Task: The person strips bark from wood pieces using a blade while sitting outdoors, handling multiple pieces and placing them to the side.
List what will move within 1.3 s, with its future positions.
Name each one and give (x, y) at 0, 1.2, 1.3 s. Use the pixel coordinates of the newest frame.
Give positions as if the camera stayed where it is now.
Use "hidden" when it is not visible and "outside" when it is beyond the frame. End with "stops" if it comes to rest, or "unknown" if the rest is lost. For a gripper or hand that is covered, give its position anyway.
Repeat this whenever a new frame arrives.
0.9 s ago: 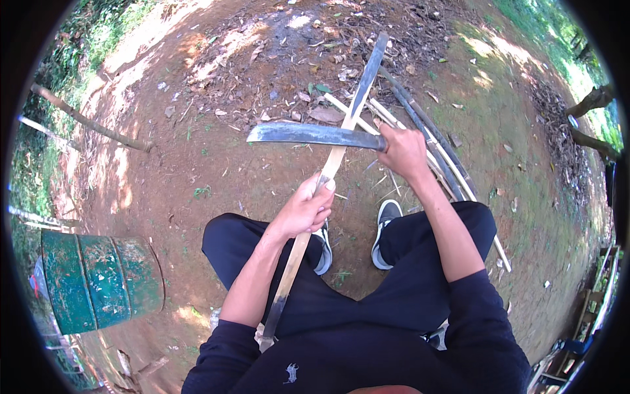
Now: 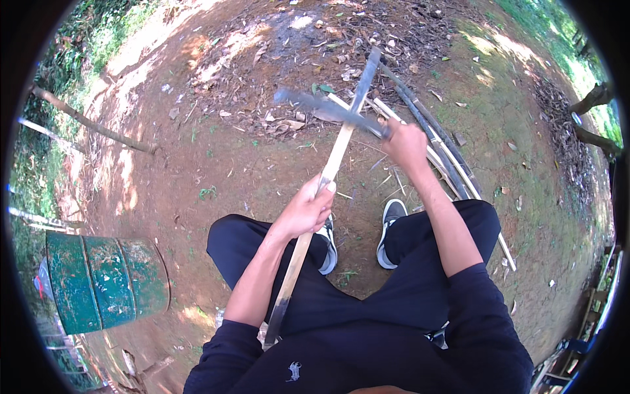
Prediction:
machete: (337, 111) (348, 104) (355, 97)

